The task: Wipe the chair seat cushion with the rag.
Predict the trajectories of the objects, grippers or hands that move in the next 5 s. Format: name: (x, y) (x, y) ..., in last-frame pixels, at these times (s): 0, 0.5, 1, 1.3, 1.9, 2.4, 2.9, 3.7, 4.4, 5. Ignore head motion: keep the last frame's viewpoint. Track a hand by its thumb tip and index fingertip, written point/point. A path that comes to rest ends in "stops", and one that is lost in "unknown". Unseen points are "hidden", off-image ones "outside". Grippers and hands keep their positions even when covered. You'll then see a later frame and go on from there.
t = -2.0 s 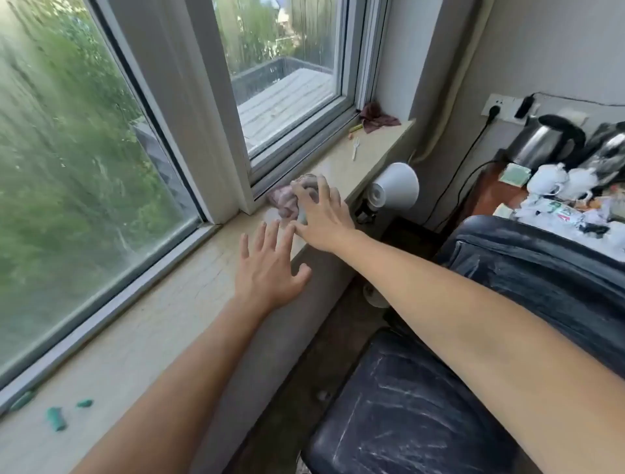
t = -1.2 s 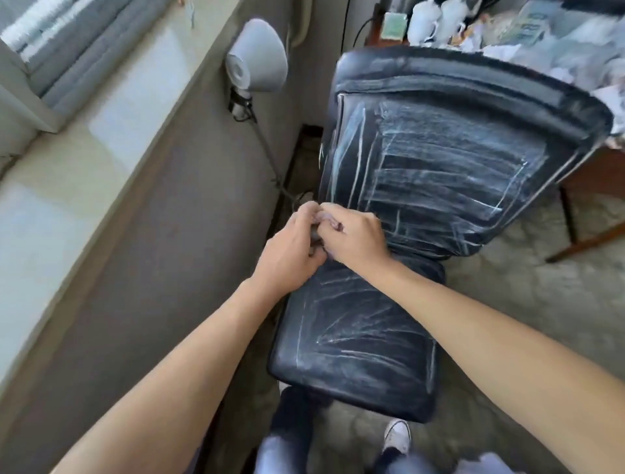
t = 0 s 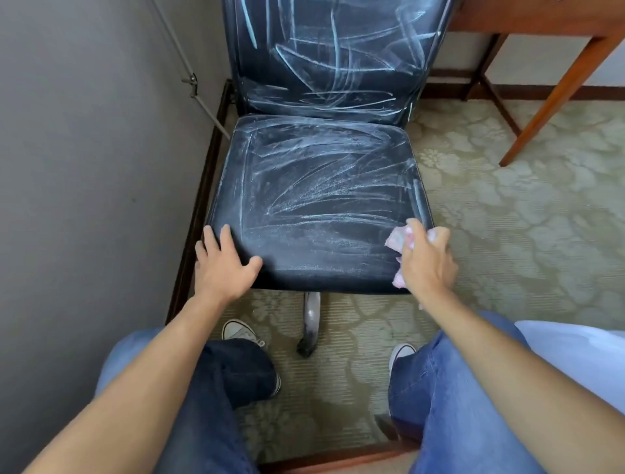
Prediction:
pale pink and white rag: (401, 246) (362, 274) (359, 283) (420, 272) (398, 277) (419, 292) (355, 257) (359, 256) (324, 285) (350, 270)
left hand: (257, 257)/(224, 227) (263, 267)/(226, 231) (273, 273)/(236, 233) (313, 288)/(302, 242) (312, 284)/(336, 252) (317, 290)/(337, 251) (317, 286)/(329, 248) (303, 283)/(310, 246) (303, 283)/(310, 247) (264, 295)/(256, 246)
right hand: (406, 236)/(409, 225) (364, 281)/(358, 265) (358, 288)/(354, 276) (421, 265)/(424, 252) (391, 268)/(392, 266) (451, 271)/(451, 277) (352, 253)/(354, 239) (355, 249)/(356, 238) (326, 292)/(322, 265) (349, 280)/(353, 256)

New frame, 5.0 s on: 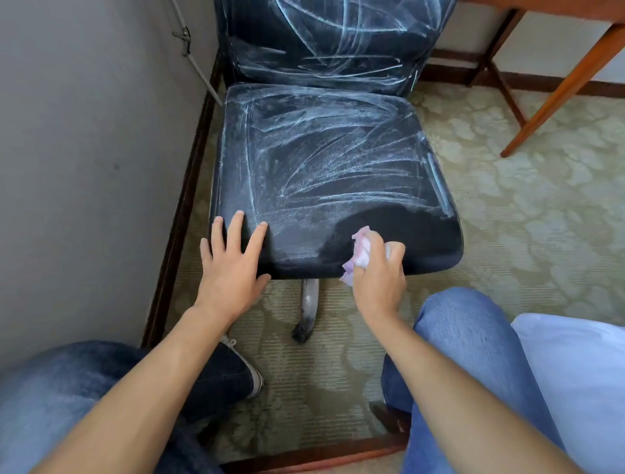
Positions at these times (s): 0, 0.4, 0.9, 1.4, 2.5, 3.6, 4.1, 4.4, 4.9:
pale pink and white rag: (360, 254) (339, 261) (290, 291) (282, 281) (250, 265) (213, 229) (239, 218) (290, 235) (241, 207)
left hand: (266, 278)/(259, 224) (263, 282)/(261, 232) (263, 288)/(270, 242) (261, 285)/(266, 244) (236, 264)/(213, 262) (216, 236)/(209, 214) (234, 215)/(220, 195) (290, 243)/(281, 205) (241, 218)/(236, 188)
right hand: (359, 266)/(365, 240) (340, 264)/(341, 243) (281, 303)/(284, 277) (279, 292)/(276, 263) (338, 268)/(327, 238) (324, 287)/(318, 239) stops

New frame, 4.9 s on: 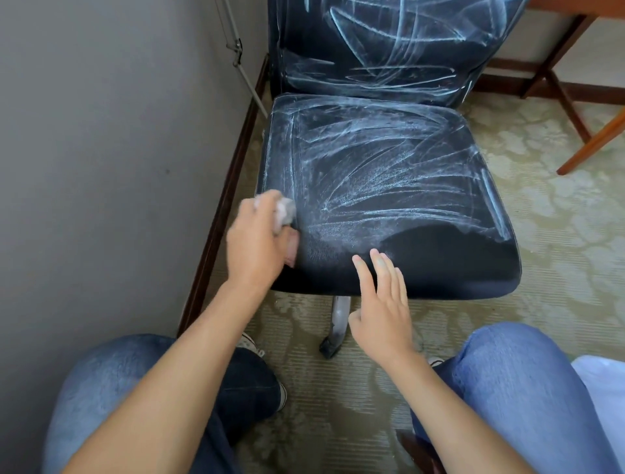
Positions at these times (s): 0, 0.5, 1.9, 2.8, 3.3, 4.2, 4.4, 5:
pale pink and white rag: (284, 219) (390, 256) (310, 232) (338, 212) (285, 244) (247, 211) (252, 293) (258, 279)
black office chair with chalk marks: (379, 171) (376, 175) (361, 168) (359, 166) (354, 164) (329, 164) stops
left hand: (283, 230)/(281, 200) (382, 279)/(385, 236) (305, 284)/(297, 245) (298, 277)/(279, 234) (254, 260)/(264, 250) (223, 257)/(233, 258) (216, 249)/(224, 251) (282, 306)/(263, 295)
right hand: (366, 310)/(362, 256) (371, 277)/(404, 230) (297, 236)/(301, 230) (340, 212)/(341, 209) (292, 254)/(281, 233) (258, 213)/(249, 197) (259, 292)/(251, 281) (254, 282)/(252, 276)

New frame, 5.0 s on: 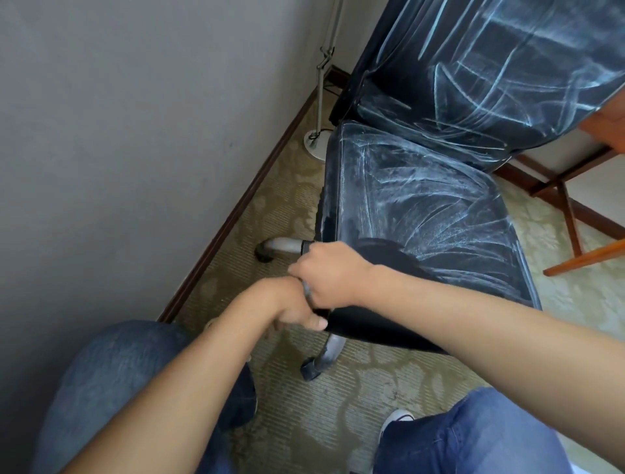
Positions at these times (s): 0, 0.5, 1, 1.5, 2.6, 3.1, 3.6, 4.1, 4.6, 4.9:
pale pink and white rag: (307, 289) (309, 250) (314, 186) (312, 222) (409, 233) (377, 222) (350, 200) (336, 282) (345, 313) (378, 322)
black office chair with chalk marks: (422, 205) (421, 203) (417, 193) (419, 183) (438, 207) (441, 210) (438, 208) (433, 210) stops
left hand: (325, 326)/(298, 305) (354, 290)/(310, 270) (369, 294)/(352, 249) (366, 286)/(348, 244) (368, 286)/(336, 238) (325, 256)/(331, 234) (302, 250)/(322, 254) (299, 234)/(319, 231) (311, 232)/(323, 230) (344, 245)/(335, 227)
right hand: (304, 292)/(301, 285) (312, 253)/(310, 239) (315, 186)/(303, 169) (316, 221)/(304, 220) (402, 233)/(414, 213) (371, 226)/(382, 215) (353, 203)/(357, 197) (348, 293)/(331, 280) (360, 309)/(343, 310) (386, 327)/(374, 312)

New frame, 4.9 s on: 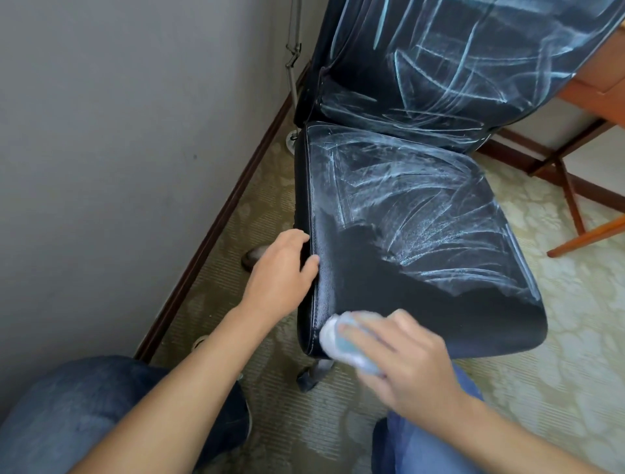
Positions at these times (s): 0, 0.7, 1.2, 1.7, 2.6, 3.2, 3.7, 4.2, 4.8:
pale pink and white rag: (350, 340) (306, 179) (355, 265) (325, 183) (365, 245) (362, 199) (388, 240) (426, 254) (491, 275)
black office chair with chalk marks: (405, 210) (404, 200) (402, 205) (404, 202) (421, 219) (423, 202) (422, 210) (422, 216) (423, 224)
left hand: (314, 256)/(305, 236) (322, 259)/(304, 226) (324, 263)/(310, 228) (323, 264)/(327, 231) (366, 290)/(346, 235) (382, 277)/(355, 218) (393, 283)/(355, 217) (395, 284)/(357, 220) (404, 295)/(376, 244)
right hand: (359, 345)/(345, 329) (321, 181)/(317, 182) (361, 281)/(356, 255) (340, 187)/(335, 185) (372, 248)/(368, 235) (377, 205)/(371, 197) (399, 249)/(398, 237) (425, 258)/(435, 242) (491, 279)/(506, 268)

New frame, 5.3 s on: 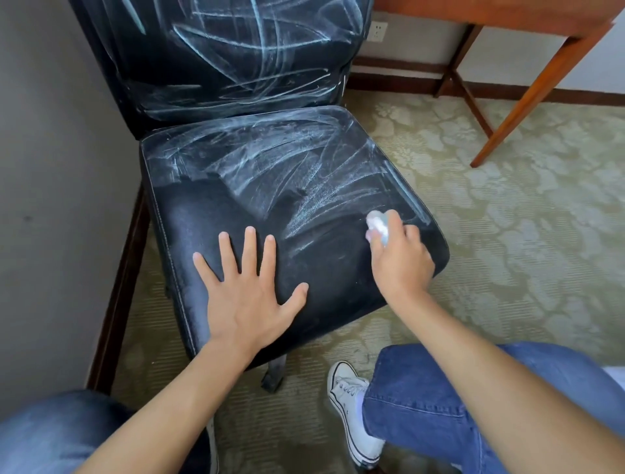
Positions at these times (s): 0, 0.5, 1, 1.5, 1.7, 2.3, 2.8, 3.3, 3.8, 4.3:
pale pink and white rag: (378, 226) (354, 207) (354, 198) (357, 189) (267, 240) (266, 226) (261, 223) (243, 226) (238, 224) (235, 225)
left hand: (304, 282)/(266, 238) (304, 294)/(264, 244) (306, 294)/(256, 249) (305, 293)/(255, 249) (306, 292)/(255, 248) (305, 295)/(254, 251) (284, 283)/(258, 247) (283, 283)/(240, 245) (269, 277)/(243, 249) (258, 274)/(239, 251)
right hand: (373, 234)/(390, 216) (354, 213)/(364, 198) (352, 202)/(362, 188) (358, 195)/(368, 180) (269, 245)/(266, 225) (265, 231)/(262, 213) (256, 231)/(254, 210) (240, 231)/(237, 214) (234, 229)/(229, 211) (234, 226)/(231, 209)

